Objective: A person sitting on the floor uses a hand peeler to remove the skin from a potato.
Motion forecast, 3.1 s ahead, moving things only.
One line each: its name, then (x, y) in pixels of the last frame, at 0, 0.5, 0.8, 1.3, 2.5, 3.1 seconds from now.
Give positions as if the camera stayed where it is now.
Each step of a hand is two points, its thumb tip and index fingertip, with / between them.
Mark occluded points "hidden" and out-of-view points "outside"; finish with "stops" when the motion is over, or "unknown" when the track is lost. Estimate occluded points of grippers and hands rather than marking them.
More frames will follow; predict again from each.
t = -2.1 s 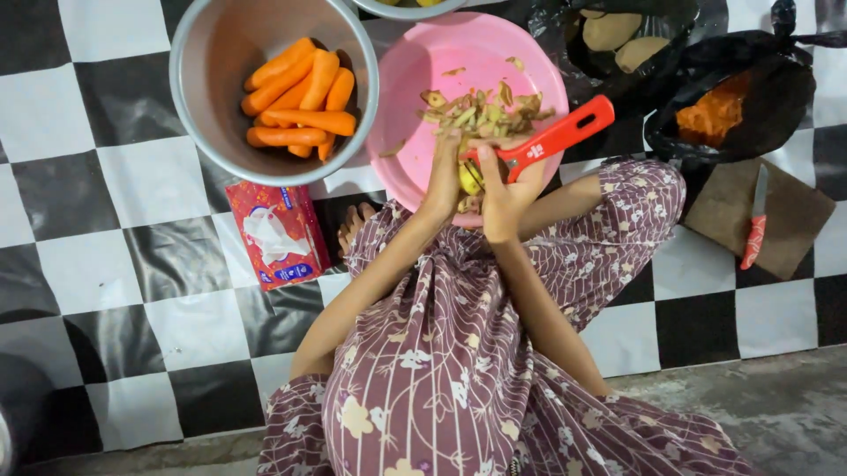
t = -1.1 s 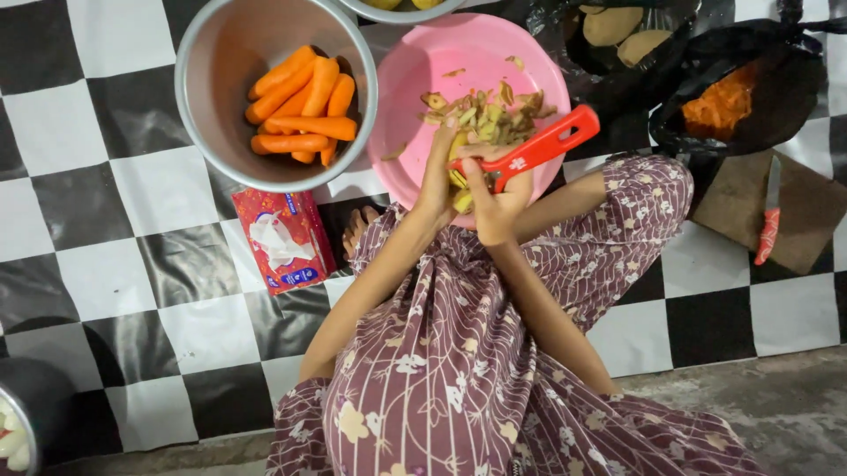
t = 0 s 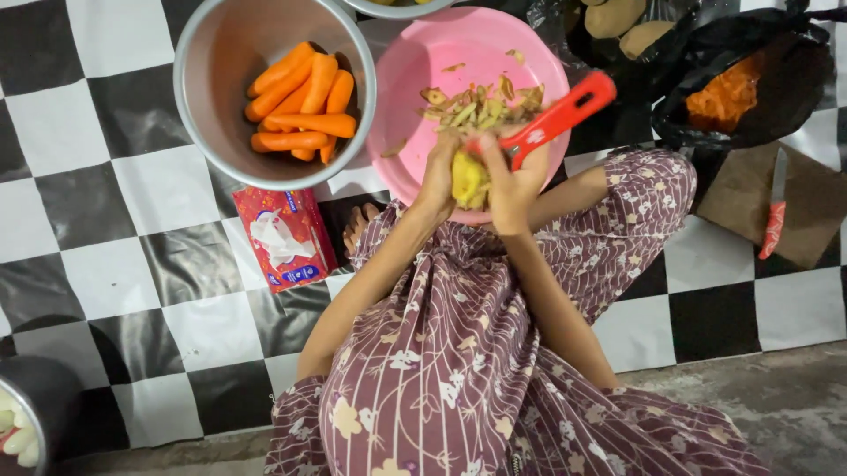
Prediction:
red hand peeler: (553, 120) (546, 128) (594, 99) (555, 117) (598, 77) (548, 170)
peeled yellow potato: (468, 178) (463, 180) (468, 183) (465, 180) (468, 173) (429, 61)
left hand: (462, 134)/(470, 141) (464, 139)/(478, 149) (465, 136)/(483, 152) (461, 135)/(480, 157) (446, 136)/(467, 136) (429, 40)/(421, 40)
right hand: (480, 135)/(499, 138) (467, 150)/(491, 147) (527, 103)/(549, 113) (487, 135)/(511, 135) (535, 83)/(550, 82) (505, 181)/(516, 167)

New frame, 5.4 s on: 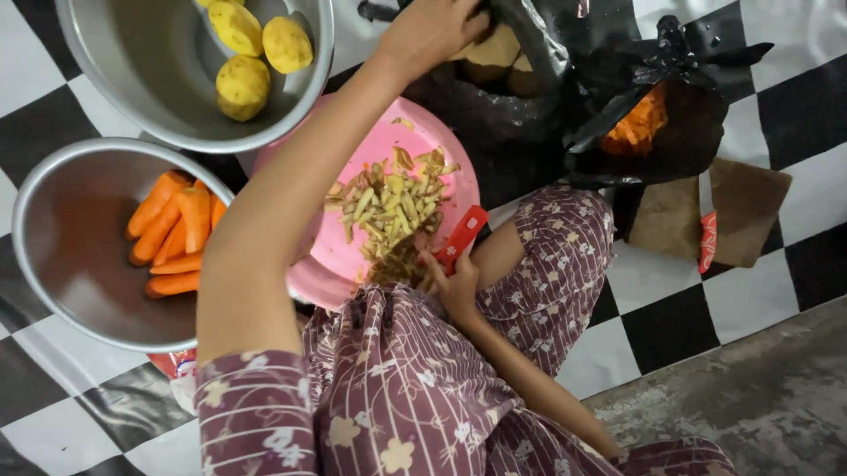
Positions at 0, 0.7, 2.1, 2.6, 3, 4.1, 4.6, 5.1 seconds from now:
red hand peeler: (457, 242) (489, 219) (395, 232) (398, 173) (447, 185) (440, 188) (405, 226) (452, 204)
brown-skinned potato: (457, 46) (370, 252) (304, 302) (326, 314) (326, 281) (308, 315) (330, 299) (317, 291)
left hand: (463, 33)/(475, 15) (341, 202)/(404, 204) (312, 235)/(326, 244) (335, 251)/(341, 251) (315, 225)/(332, 213) (299, 241)/(323, 247) (328, 233)/(331, 250) (313, 231)/(332, 229)
right hand: (415, 259)/(433, 256) (448, 226)/(462, 219) (317, 256)/(349, 250) (331, 206)/(365, 193) (364, 202)/(396, 201) (364, 204)/(396, 201) (332, 257)/(360, 246) (377, 218)/(408, 210)

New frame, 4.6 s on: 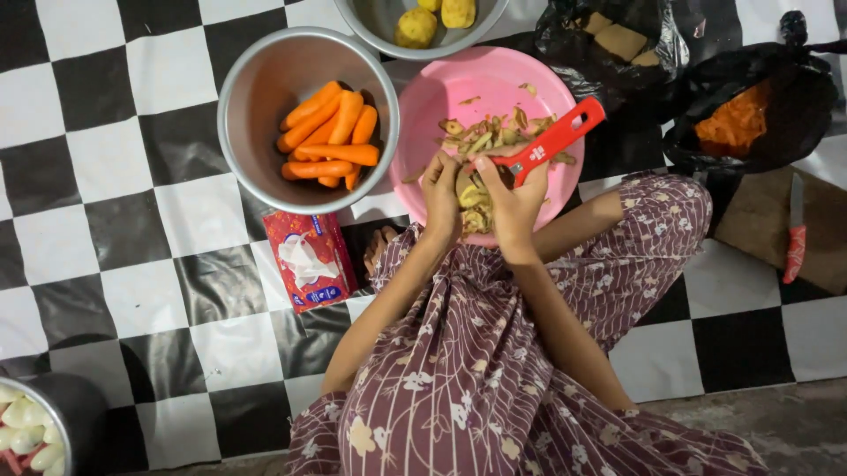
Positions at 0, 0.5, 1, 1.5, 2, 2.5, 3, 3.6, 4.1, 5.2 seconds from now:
red hand peeler: (548, 143) (592, 134) (562, 142) (550, 155) (547, 157) (588, 101) (555, 134) (542, 154) (526, 133) (532, 149)
brown-skinned potato: (470, 186) (463, 175) (468, 170) (467, 177) (471, 177) (466, 175) (472, 185) (461, 174) (456, 175) (463, 173)
left hand: (463, 151)/(461, 166) (454, 143)/(464, 151) (456, 141)/(457, 156) (453, 145)/(468, 158) (460, 148)/(465, 164) (453, 144)/(456, 160) (466, 157)/(465, 171) (450, 143)/(453, 158) (444, 152)/(443, 169) (451, 138)/(455, 154)
right hand: (474, 159)/(501, 154) (520, 136)/(548, 136) (490, 151)/(521, 134) (483, 167)/(505, 159) (471, 156)/(512, 147) (517, 113)/(545, 112) (480, 143)/(507, 141) (468, 167)/(487, 163) (460, 142)/(490, 141) (462, 160)/(494, 149)

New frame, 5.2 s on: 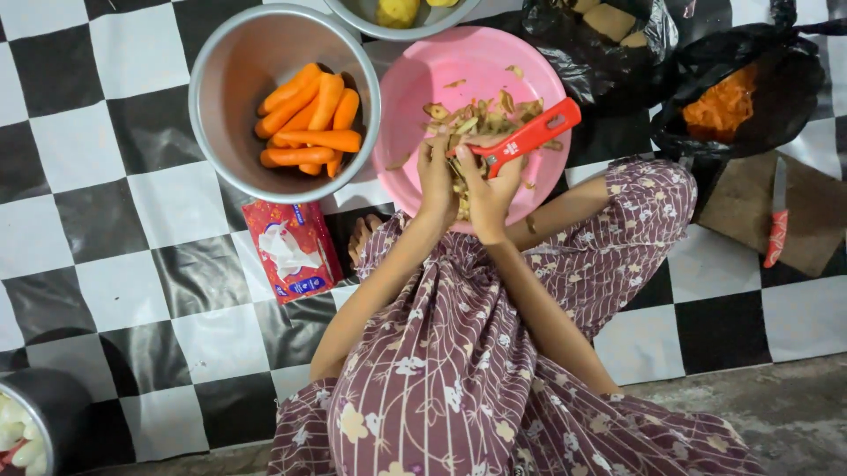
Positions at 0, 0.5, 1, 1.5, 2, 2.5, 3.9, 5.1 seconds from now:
red hand peeler: (527, 139) (576, 109) (558, 102) (531, 134) (571, 123) (579, 114) (552, 144) (558, 108)
brown-skinned potato: (457, 164) (470, 158) (467, 167) (458, 161) (474, 160) (478, 166) (470, 174) (481, 178)
left hand: (445, 128)/(448, 144) (455, 132)/(454, 146) (443, 140)/(445, 151) (445, 126)/(445, 140) (451, 130)/(452, 138) (455, 136)/(460, 140) (455, 141)/(466, 138) (461, 141)/(475, 143)
right hand: (456, 150)/(488, 139) (507, 107)/(535, 111) (499, 107)/(526, 100) (450, 132)/(487, 131) (490, 119)/(527, 111) (510, 111)/(541, 108) (474, 159)/(503, 157) (492, 118)/(522, 108)

